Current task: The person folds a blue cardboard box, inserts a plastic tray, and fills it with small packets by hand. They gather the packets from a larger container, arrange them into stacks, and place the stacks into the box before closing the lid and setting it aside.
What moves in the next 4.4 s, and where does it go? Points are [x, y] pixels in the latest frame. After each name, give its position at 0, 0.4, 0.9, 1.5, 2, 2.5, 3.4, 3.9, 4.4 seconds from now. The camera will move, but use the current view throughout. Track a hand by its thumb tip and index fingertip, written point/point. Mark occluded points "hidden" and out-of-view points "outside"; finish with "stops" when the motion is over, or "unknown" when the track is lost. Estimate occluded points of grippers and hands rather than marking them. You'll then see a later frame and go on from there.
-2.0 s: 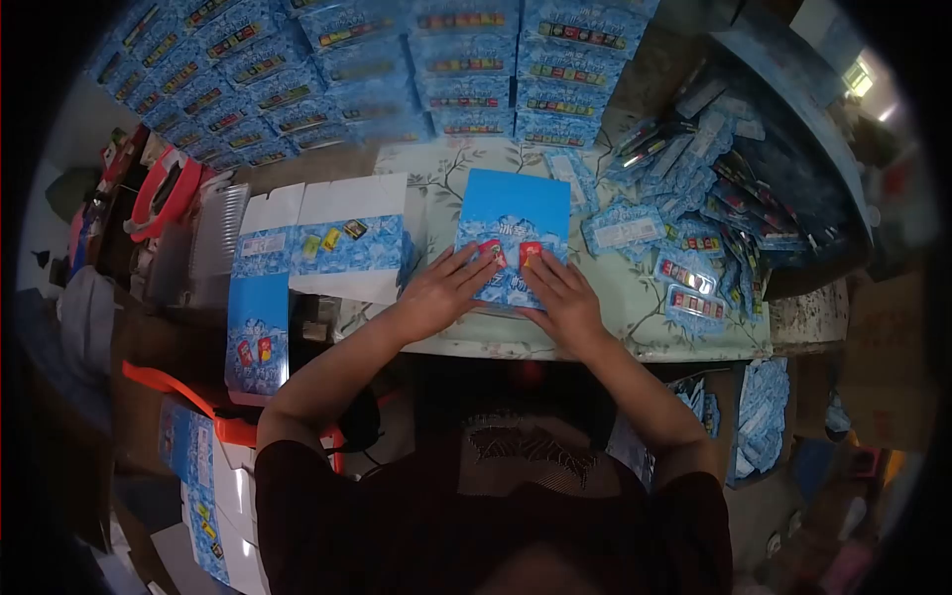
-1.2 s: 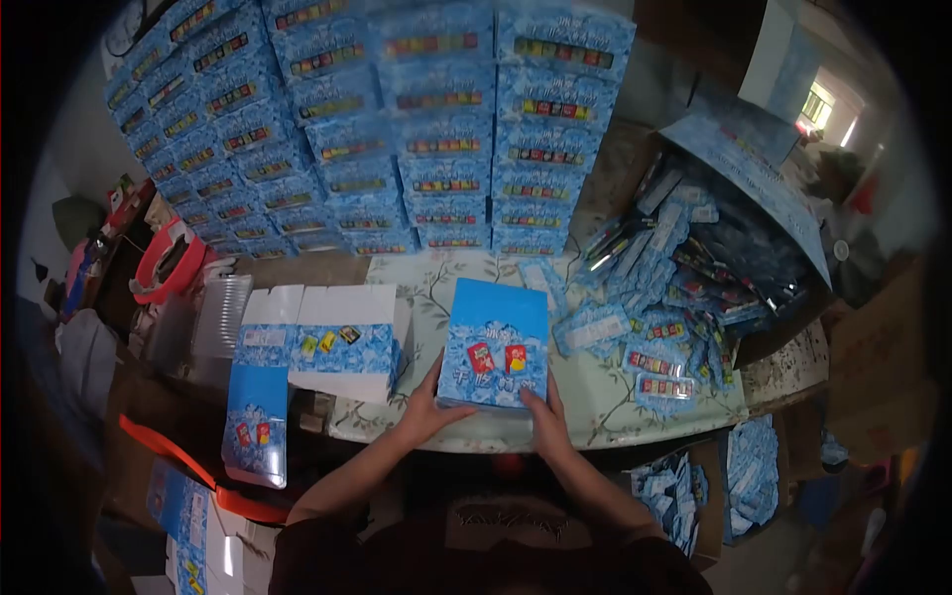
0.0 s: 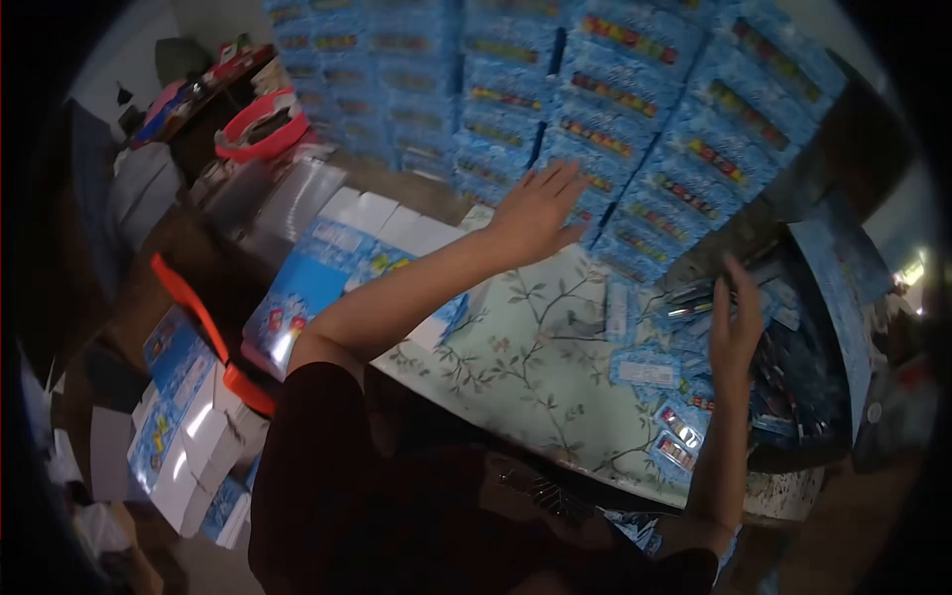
blue folding box with white interior: [361, 268] [361, 268] [360, 268] [391, 254] [603, 344] [689, 409] [599, 368] [598, 363] [584, 372]
left hand: [578, 231]/[581, 181] [449, 331]/[437, 290] [339, 243]/[310, 232] [360, 188]/[357, 185] [573, 316]/[619, 291] [589, 371]/[604, 317] [609, 364]/[596, 359] [592, 267]/[597, 252] [577, 358]/[589, 351]
right hand: [720, 286]/[726, 260] [566, 382]/[563, 373] [555, 379]/[554, 369] [557, 340]/[561, 324] [598, 349]/[591, 339] [649, 487]/[664, 469] [600, 438]/[635, 420] [576, 418]/[586, 395] [624, 345]/[614, 326]

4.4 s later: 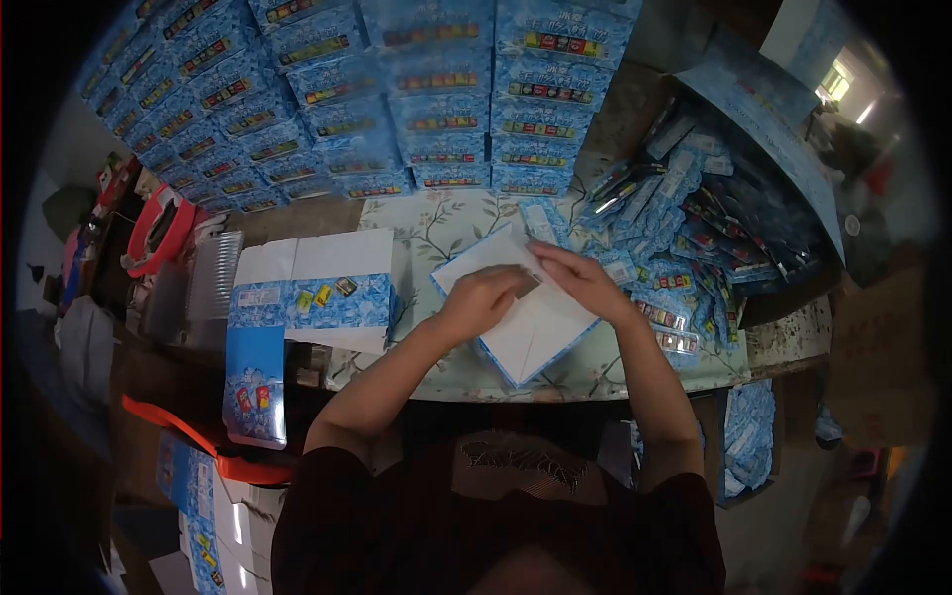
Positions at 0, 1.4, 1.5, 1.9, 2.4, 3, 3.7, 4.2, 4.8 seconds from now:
blue folding box with white interior: [521, 308] [445, 256] [452, 254] [452, 254] [452, 254] [452, 254] [452, 254] [458, 245] [442, 233]
clear ribbed plastic tray: [214, 277] [214, 277] [214, 277] [218, 275] [212, 276] [350, 251] [519, 242] hidden hidden
stack of blue packets: hidden hidden hidden hidden hidden hidden hidden [553, 224] [575, 309]
left hand: [511, 296]/[521, 284] [237, 257]/[228, 254] [215, 271]/[206, 268] [198, 291]/[190, 291] [181, 285]/[174, 282] [321, 287]/[334, 278] [265, 239]/[238, 238] [397, 282]/[385, 247] [559, 311]/[565, 308]
right hand: [548, 264]/[531, 249] [497, 246]/[496, 226] [524, 260]/[524, 241] [589, 309]/[588, 297] [578, 311]/[574, 302] [465, 251]/[462, 232] [519, 250]/[533, 257] [544, 232]/[552, 222] [599, 326]/[596, 312]

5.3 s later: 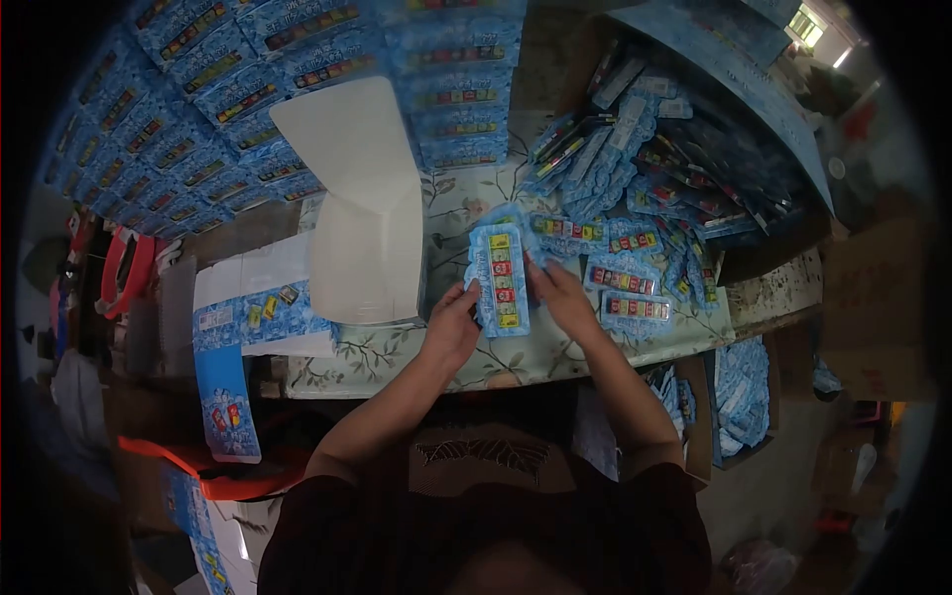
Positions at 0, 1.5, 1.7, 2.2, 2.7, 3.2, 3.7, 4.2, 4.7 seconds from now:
stack of blue packets: [501, 278] [480, 276] [480, 293] [481, 291] [508, 331] stops
left hand: [471, 284]/[479, 280] [473, 296]/[465, 281] [474, 296]/[464, 275] [471, 326]/[461, 275] [484, 357]/[506, 317] [491, 337]/[497, 283] [488, 348]/[501, 297] [486, 336]/[495, 293] [485, 355]/[483, 291]
right hand: [530, 272]/[524, 270] [550, 285]/[564, 294] [496, 310]/[500, 303] [582, 265]/[579, 243] [575, 256]/[571, 244] [526, 254]/[523, 250] [545, 240]/[560, 222] [493, 262]/[493, 252] [566, 231]/[584, 210]

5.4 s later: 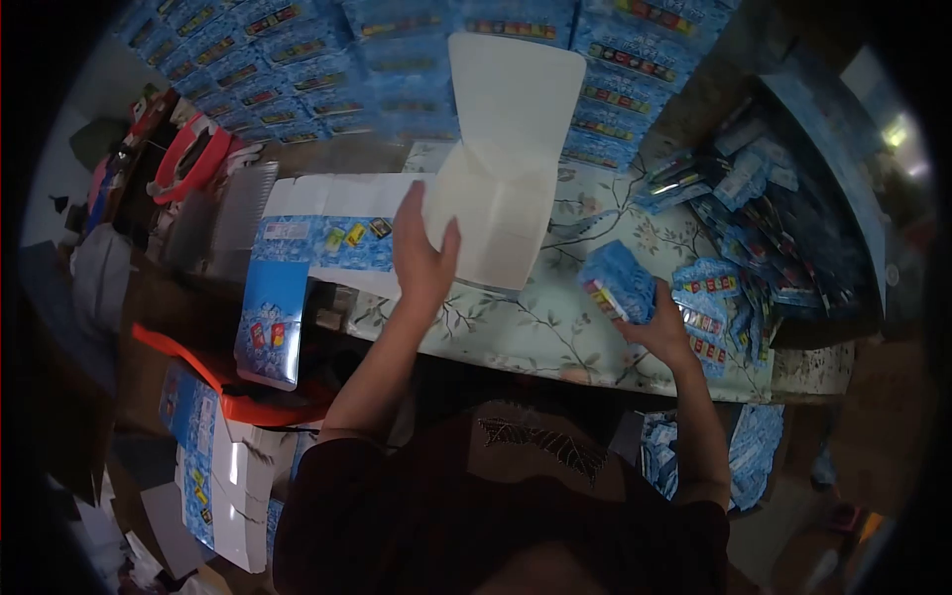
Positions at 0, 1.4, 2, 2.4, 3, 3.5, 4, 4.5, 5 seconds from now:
stack of blue packets: [616, 283] [506, 240] stops
stack of blue packets: hidden [682, 182] [628, 293] [623, 295] [631, 288] [594, 318] [599, 336] [611, 324] [629, 338]
left hand: [452, 221]/[432, 189] [474, 214]/[450, 179] [614, 288]/[608, 249] [600, 291]/[594, 255] [615, 261]/[613, 254] [567, 317]/[568, 308] [584, 330]/[587, 323] [589, 325]/[590, 318] [603, 336]/[605, 327]
right hand: [618, 322]/[643, 286] [668, 184]/[682, 200] [646, 293]/[639, 302] [679, 299]/[679, 309] [650, 316]/[651, 307] [637, 317]/[648, 295] [624, 342]/[615, 322] [619, 315]/[619, 309] [672, 309]/[700, 304]

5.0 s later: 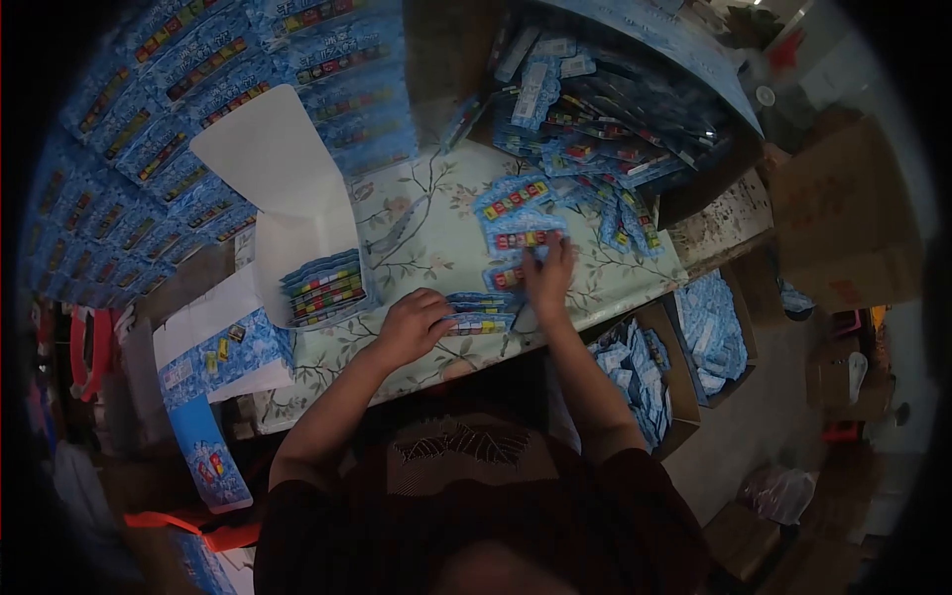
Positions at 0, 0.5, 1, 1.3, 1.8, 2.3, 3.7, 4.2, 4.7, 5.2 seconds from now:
stack of blue packets: [479, 312] [466, 321] [469, 318] [473, 323] [471, 320] [470, 319] [263, 208] [288, 243] [310, 244] [315, 247]
left hand: [452, 325]/[449, 315] [443, 337]/[443, 321] [457, 342]/[452, 294] [455, 345]/[452, 303] [455, 342]/[451, 299] [456, 343]/[451, 299] [326, 291]/[307, 268] [323, 291]/[308, 276] stops
right hand: [524, 255]/[550, 234] [487, 220]/[502, 199] [462, 283]/[464, 260] [459, 215]/[463, 213] [467, 204]/[470, 167] [484, 222]/[493, 175] [288, 239]/[290, 178] [287, 257]/[282, 226] [276, 233]/[294, 216] [283, 235]/[304, 232]

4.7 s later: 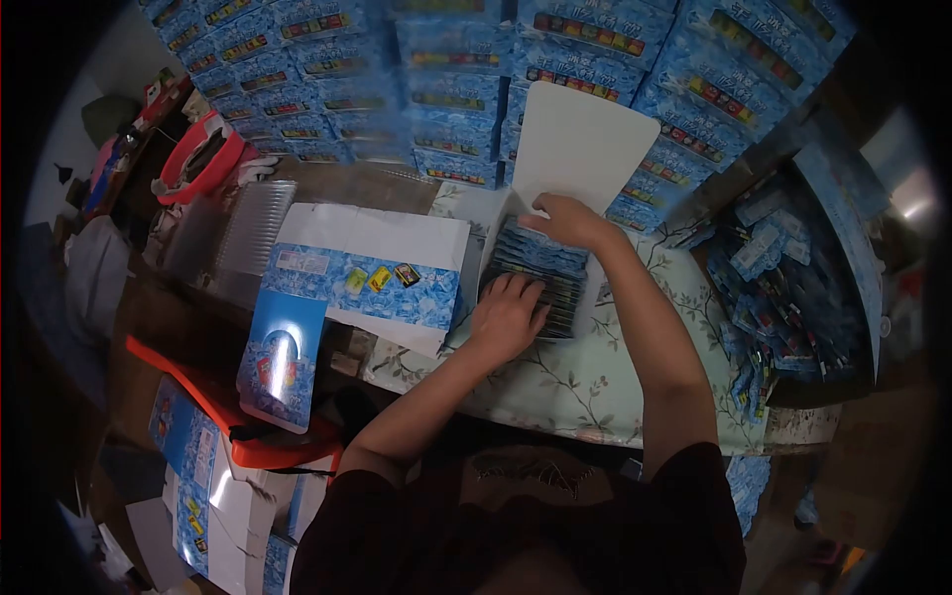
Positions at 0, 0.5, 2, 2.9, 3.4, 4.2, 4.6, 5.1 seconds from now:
stack of blue packets: [541, 253] [542, 257] [545, 261] [545, 261] [545, 261] [545, 261] [553, 268] [556, 270]
small stack of blue packets: hidden hidden [622, 340] [659, 357] [643, 373] [635, 386] [661, 288] [555, 224]
left hand: [543, 310]/[540, 285] [543, 309]/[543, 289] [609, 349]/[603, 338] [637, 372]/[649, 339] [609, 385]/[627, 358] [628, 387]/[644, 335] [569, 269]/[549, 250] [547, 266]/[538, 234]
right hand: [522, 222]/[538, 216] [528, 228]/[534, 234] [762, 319]/[749, 320] [722, 377]/[745, 380] [725, 356]/[721, 339] [630, 411]/[645, 375] [656, 322]/[679, 289] [578, 240]/[597, 211]

